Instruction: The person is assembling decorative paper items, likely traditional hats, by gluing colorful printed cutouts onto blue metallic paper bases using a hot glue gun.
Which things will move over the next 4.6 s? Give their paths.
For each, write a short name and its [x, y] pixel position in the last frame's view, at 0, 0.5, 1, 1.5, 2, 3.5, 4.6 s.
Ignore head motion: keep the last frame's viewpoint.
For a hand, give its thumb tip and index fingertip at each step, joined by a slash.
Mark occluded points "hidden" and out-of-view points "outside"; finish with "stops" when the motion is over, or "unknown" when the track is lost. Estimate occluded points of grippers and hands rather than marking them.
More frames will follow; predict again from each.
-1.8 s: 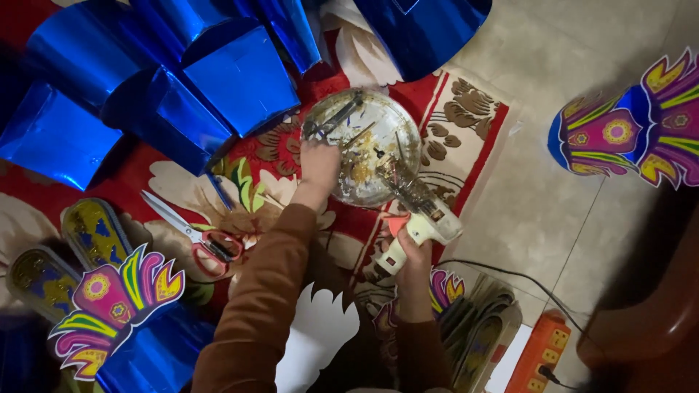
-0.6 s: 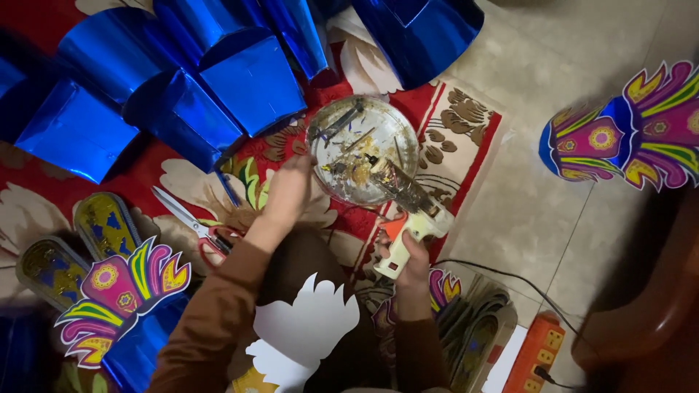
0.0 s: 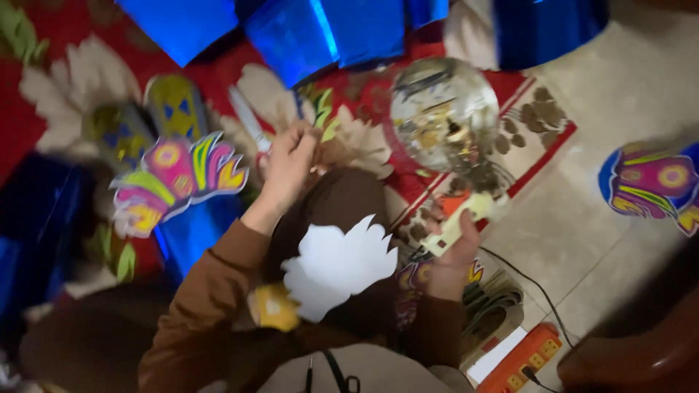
hot glue gun: [476, 199] [476, 196] [491, 190] [499, 192] [503, 193] [500, 196] [533, 221]
colorful printed cutout with white back: [339, 265] [339, 265] [339, 265] [339, 265] [339, 265] [339, 265] [350, 252]
left hand: [314, 127]/[317, 144] [326, 166]/[326, 151] [444, 137]/[445, 137] [447, 133]/[435, 140] [445, 128]/[435, 132] [421, 117]/[427, 117] [332, 207]/[315, 185]
right hand: [466, 209]/[460, 188] [469, 210]/[460, 190] [476, 208]/[464, 188] [480, 209]/[465, 187] [484, 211]/[483, 191] [483, 213]/[483, 197] [517, 242]/[504, 212]

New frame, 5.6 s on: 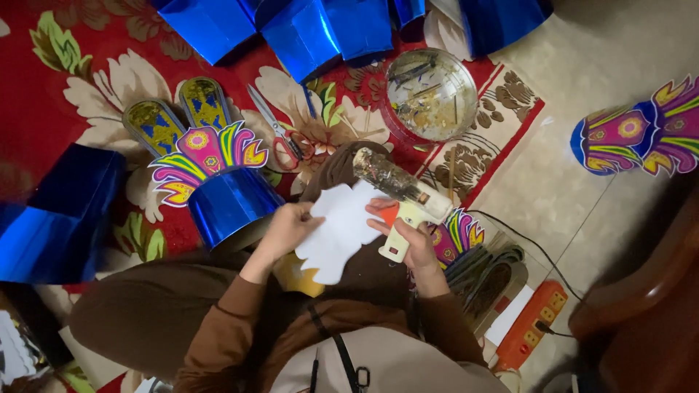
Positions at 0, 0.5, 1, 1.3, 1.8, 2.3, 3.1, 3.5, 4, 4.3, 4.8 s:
hot glue gun: [408, 199] [406, 191] [387, 192] [378, 211] [365, 204] [399, 164] [465, 134] [457, 137] stops
colorful printed cutout with white back: [341, 227] [303, 169] [301, 174] [279, 142] [293, 143] [290, 160] [275, 142] [232, 136] [162, 168] [99, 210] [184, 171]
left hand: [321, 222]/[321, 218] [266, 183]/[266, 188] [267, 182]/[268, 186] [244, 158]/[242, 148] [263, 170]/[259, 157] [256, 183]/[264, 186] [243, 181]/[251, 180] [218, 180]/[220, 175] [183, 196]/[190, 189] [102, 231]/[94, 214] [149, 210]/[147, 219]
right hand: [397, 218]/[385, 203] [392, 222]/[391, 213] [375, 222]/[376, 215] [377, 244]/[379, 219] [362, 238]/[359, 223] [383, 194]/[385, 189] [461, 127]/[464, 138] [461, 137]/[468, 141] [199, 221]/[210, 222] [167, 169]/[164, 165] [257, 139]/[265, 139]

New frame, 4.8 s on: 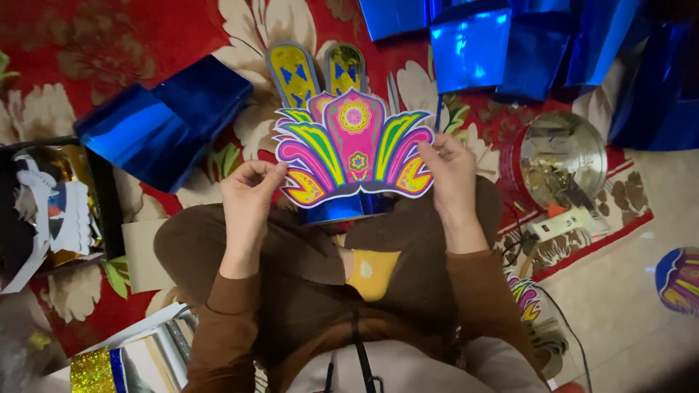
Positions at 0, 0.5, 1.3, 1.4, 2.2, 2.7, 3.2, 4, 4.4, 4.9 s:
colorful printed cutout with white back: [355, 150] [338, 179] [336, 188] [333, 191] [326, 190] [327, 172] [333, 175] [586, 195] [621, 326] [610, 321]
blue paper hat with colorful crest and gold wings: [333, 120] [333, 120] [333, 120] [333, 120] [323, 135] [324, 129] [328, 140] outside outside [669, 346]
left hand: [291, 165]/[283, 171] [303, 159]/[296, 168] [298, 173]/[296, 181] [297, 176]/[295, 184] [299, 209]/[297, 171] [309, 221]/[288, 178] [297, 220]/[284, 193] [256, 185]/[236, 184] unknown
right hand: [418, 142]/[422, 143] [397, 159]/[398, 160] [387, 165]/[388, 164] [383, 166]/[384, 163] [374, 164]/[377, 151] [382, 157]/[382, 142] [368, 75]/[359, 76] outside outside outside

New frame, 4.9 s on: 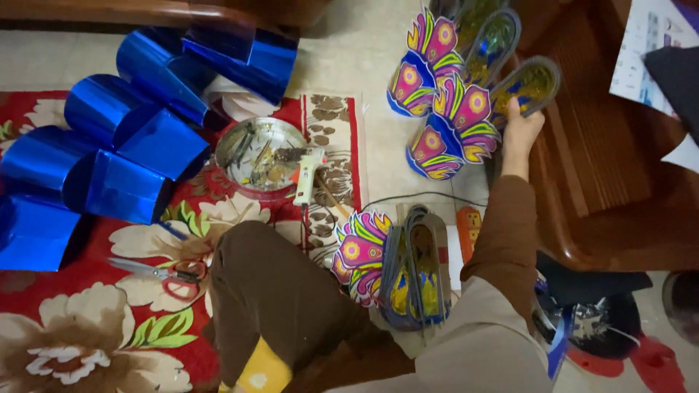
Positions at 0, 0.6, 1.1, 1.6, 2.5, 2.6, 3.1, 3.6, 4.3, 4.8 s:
colorful printed cutout with white back: [434, 151] [446, 140] stops
blue metallic paper hat base: [90, 177] [90, 177] [90, 177] [98, 166] [96, 229] [172, 303] [159, 340] [139, 367] [143, 357] [145, 355]
right hand: [510, 99]/[514, 102] [500, 90]/[517, 74] [183, 155]/[196, 155] [158, 185]/[176, 165] [152, 196]/[154, 182] [139, 247]/[130, 228] [119, 290]/[125, 275] [161, 281]/[148, 273] [430, 240]/[442, 243] [424, 252]/[445, 224]

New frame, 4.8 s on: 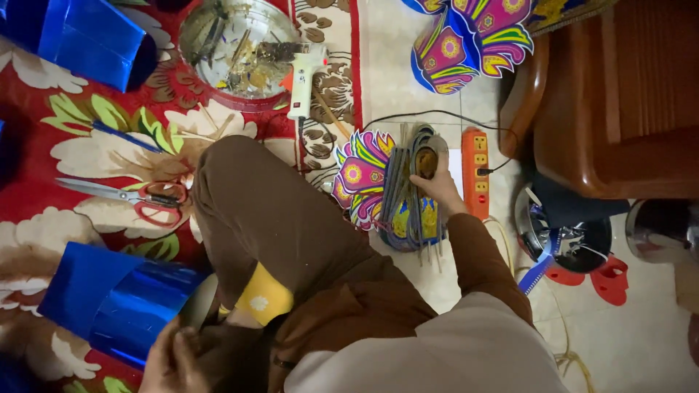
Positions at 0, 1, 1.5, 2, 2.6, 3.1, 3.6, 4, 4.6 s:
gold and blue paper wing on a stick: [428, 186] [288, 202] [251, 208] [248, 213] [203, 222] [172, 241] [143, 245] [76, 270] [41, 352]
gold and blue paper wing on a stick: hidden [432, 187] [434, 178] [438, 173] [200, 239] [140, 276] [84, 294] outside [8, 389]
left hand: [181, 338]/[176, 324] [315, 243]/[277, 210] [251, 233]/[241, 212] [248, 242]/[234, 214] [209, 237]/[194, 221] [185, 254]/[170, 233] [176, 253]/[137, 249] [112, 282]/[78, 294] [156, 274]/[139, 276]
right hand: [414, 179]/[437, 149] [265, 213]/[268, 149] [420, 170]/[443, 160] [432, 174]/[449, 165] [258, 176]/[257, 155] [210, 197]/[201, 187] [199, 218]/[185, 207] [226, 263]/[220, 264] [203, 263]/[201, 264]

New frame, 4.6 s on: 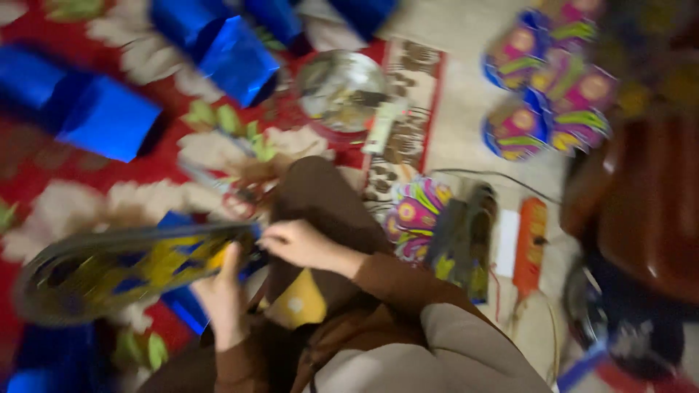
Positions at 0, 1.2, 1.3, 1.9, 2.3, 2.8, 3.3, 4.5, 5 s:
hot glue gun: [382, 114] [382, 114] [382, 114] [382, 114] [382, 114] [364, 112] [320, 94] [142, 204] [170, 186]
gold and blue paper wing on a stick: [137, 271] [160, 243] [149, 266] [110, 297] [72, 341] [181, 356] [177, 343] [193, 325] [196, 325]
gold and blue paper wing on a stick: [137, 275] [177, 241] [166, 266] [117, 295] [56, 343] [153, 369] [133, 362] [157, 331] [164, 329]
left hand: [235, 238]/[219, 237] [187, 261]/[196, 242] [184, 265]/[178, 260] [161, 286]/[144, 270] [162, 330]/[158, 322] [224, 356]/[225, 342] [199, 340]/[207, 326] [218, 322]/[227, 309] [221, 324]/[228, 312]
right hand: [268, 244]/[265, 245] [237, 267]/[230, 278] [233, 250]/[230, 253] [246, 193]/[248, 205] [298, 138]/[293, 117] [364, 110]/[356, 116] [321, 128]/[316, 93] [182, 213]/[192, 202] [204, 200]/[221, 194]

